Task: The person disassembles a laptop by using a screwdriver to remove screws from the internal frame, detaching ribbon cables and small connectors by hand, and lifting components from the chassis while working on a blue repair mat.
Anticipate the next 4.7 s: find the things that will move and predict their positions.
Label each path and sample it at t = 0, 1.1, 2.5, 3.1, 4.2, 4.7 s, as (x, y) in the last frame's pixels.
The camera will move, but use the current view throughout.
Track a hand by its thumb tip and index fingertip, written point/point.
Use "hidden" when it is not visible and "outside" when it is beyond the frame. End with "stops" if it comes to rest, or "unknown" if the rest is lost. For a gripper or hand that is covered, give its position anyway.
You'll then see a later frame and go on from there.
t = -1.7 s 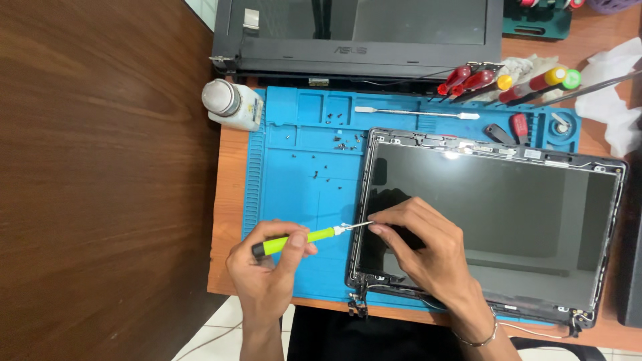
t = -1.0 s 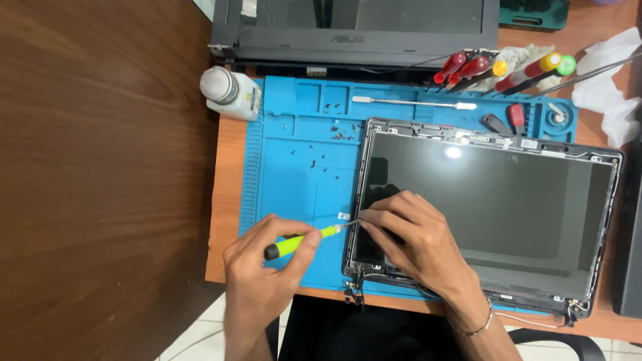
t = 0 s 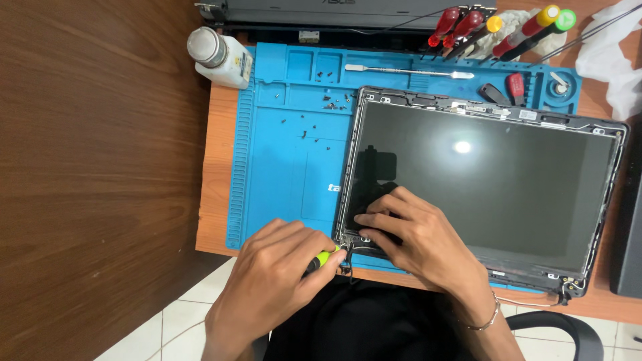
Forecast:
lime green precision screwdriver: (320, 260) (303, 258) (267, 182) (269, 161) (270, 191) (267, 208)
tiny black screw: hidden hidden hidden (309, 132) (332, 167) (320, 180)
left hand: (340, 256)/(323, 256) (317, 257)/(307, 254) (271, 191)/(270, 174) (273, 168)/(269, 150) (275, 193)/(268, 179) (276, 204)/(266, 198)
right hand: (366, 236)/(358, 219) (368, 212)/(361, 197) (326, 183)/(313, 152) (328, 171)/(324, 140) (334, 174)/(331, 163) (327, 206)/(318, 164)

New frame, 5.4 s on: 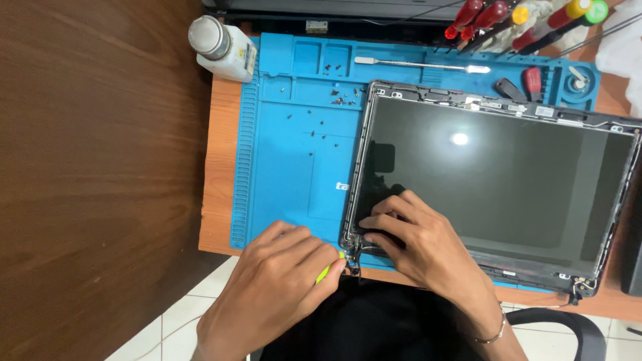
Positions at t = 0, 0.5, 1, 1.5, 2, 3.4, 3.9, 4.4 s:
lime green precision screwdriver: (326, 271) (332, 279) (301, 257) (307, 256) (282, 193) (281, 144) (294, 179) (298, 198)
left hand: (342, 268)/(327, 266) (343, 276)/(337, 269) (316, 254)/(309, 252) (315, 257)/(310, 252) (276, 207)/(274, 195) (272, 152)/(273, 140) (281, 180)/(282, 173) (284, 199)/(286, 193)
right hand: (368, 242)/(363, 225) (370, 244)/(366, 225) (372, 217)/(366, 200) (364, 208)/(358, 191) (351, 197)/(347, 180) (349, 154)/(347, 123) (356, 171)/(355, 160) (358, 193)/(358, 183)

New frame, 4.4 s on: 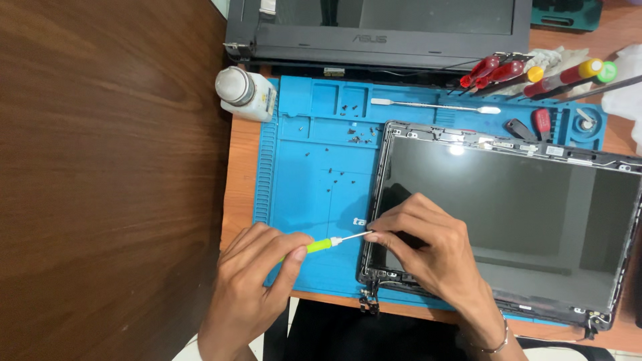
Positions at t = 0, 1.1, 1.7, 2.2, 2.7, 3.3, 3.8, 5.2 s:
lime green precision screwdriver: (316, 246) (354, 294) (324, 269) (293, 188) (322, 162) (318, 196) (319, 215) hidden
left hand: (302, 247)/(304, 241) (350, 308)/(339, 306) (322, 274)/(315, 265) (292, 193)/(288, 184) (325, 167)/(321, 157) (312, 198)/(308, 189) (315, 216)/(310, 210) (341, 311)/(341, 314)
right hand: (372, 237)/(372, 227) (393, 273)/(386, 240) (363, 253)/(359, 232) (350, 197)/(353, 190) (359, 200)/(356, 182) (368, 188)/(369, 168) (373, 201)/(373, 186) (390, 284)/(387, 263)

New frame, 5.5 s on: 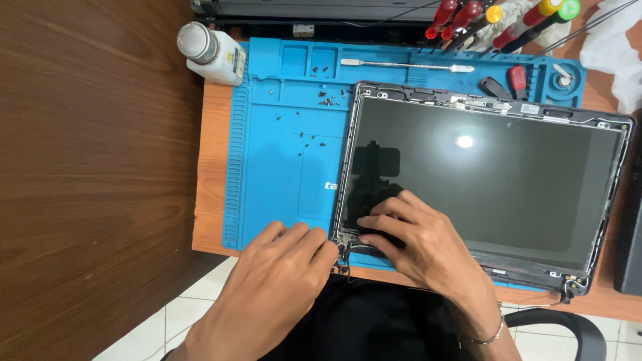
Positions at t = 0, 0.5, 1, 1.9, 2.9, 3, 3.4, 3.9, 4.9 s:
lime green precision screwdriver: hidden (304, 262) (294, 211) (298, 227) (291, 196) (288, 191) (278, 163) (276, 130) (258, 103)
left hand: (314, 266)/(316, 267) (309, 267)/(313, 265) (289, 222)/(288, 211) (296, 230)/(296, 228) (284, 199)/(283, 191) (281, 192)/(280, 185) (272, 166)/(272, 156) (275, 133)/(275, 124) (252, 108)/(256, 107)
right hand: (365, 243)/(362, 222) (374, 225)/(366, 212) (365, 198)/(359, 182) (349, 176)/(341, 159) (345, 211)/(338, 192) (344, 205)/(335, 187) (345, 170)/(342, 152) (363, 134)/(391, 87) (362, 139)/(397, 84)

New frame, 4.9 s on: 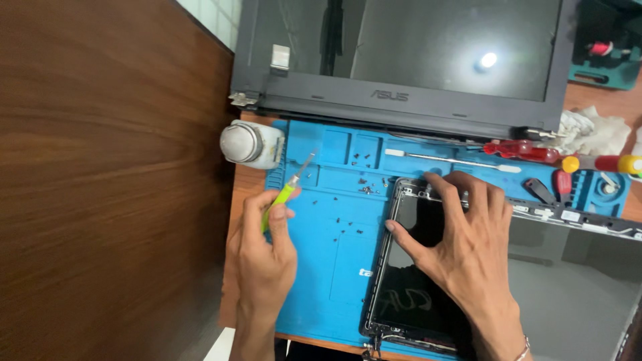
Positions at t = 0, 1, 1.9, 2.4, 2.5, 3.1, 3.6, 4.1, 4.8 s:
lime green precision screwdriver: (285, 194) (305, 157) (324, 183) (338, 175) (336, 176) (320, 239) (322, 278) (350, 323) hidden
tiny black screw: hidden hidden (355, 152) (355, 152) (357, 152) (382, 212) (388, 241) (385, 284) hidden
left hand: (280, 202)/(282, 194) (296, 164)/(309, 160) (323, 193)/(321, 176) (335, 190)/(330, 173) (333, 189)/(329, 173) (313, 238)/(317, 227) (316, 275)/(317, 265) (340, 337)/(340, 320) outside
right hand: (392, 229)/(434, 176) (374, 204)/(384, 161) (387, 210)/(392, 172) (389, 212)/(394, 172) (388, 212)/(394, 174) (380, 225)/(380, 206) (388, 246)/(388, 233) (385, 284)/(380, 271) (389, 337)/(392, 324)

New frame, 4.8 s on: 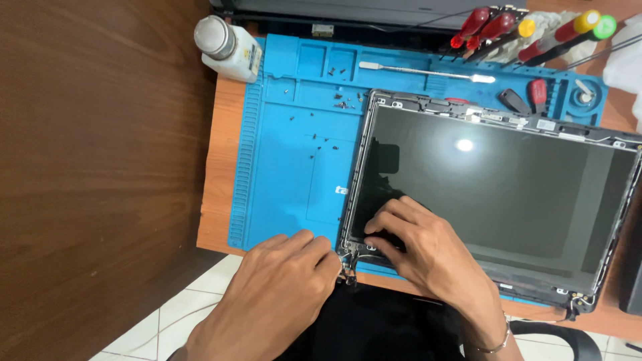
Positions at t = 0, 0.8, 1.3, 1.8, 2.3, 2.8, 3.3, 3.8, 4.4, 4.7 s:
lime green precision screwdriver: hidden hidden (320, 255) (304, 228) (290, 189) (279, 165) (308, 128) (299, 123) (300, 111) (306, 99)
tiny black screw: hidden hidden hidden (336, 216) (332, 173) hidden hidden hidden hidden hidden
left hand: (319, 273)/(318, 276) (336, 284)/(326, 266) (316, 266)/(302, 261) (300, 237)/(293, 230) (287, 197)/(282, 184) (277, 173)/(272, 162) (308, 133)/(301, 128) (299, 128)/(294, 120) (309, 108)/(303, 100) (316, 94)/(312, 90)
right hand: (369, 245)/(372, 233) (365, 252)/(369, 239) (367, 241)/(368, 230) (362, 232)/(365, 220) (337, 186)/(331, 161) (355, 174)/(335, 143) (388, 117)/(407, 86) (393, 123)/(410, 88) (389, 125)/(410, 97) (393, 131)/(414, 98)

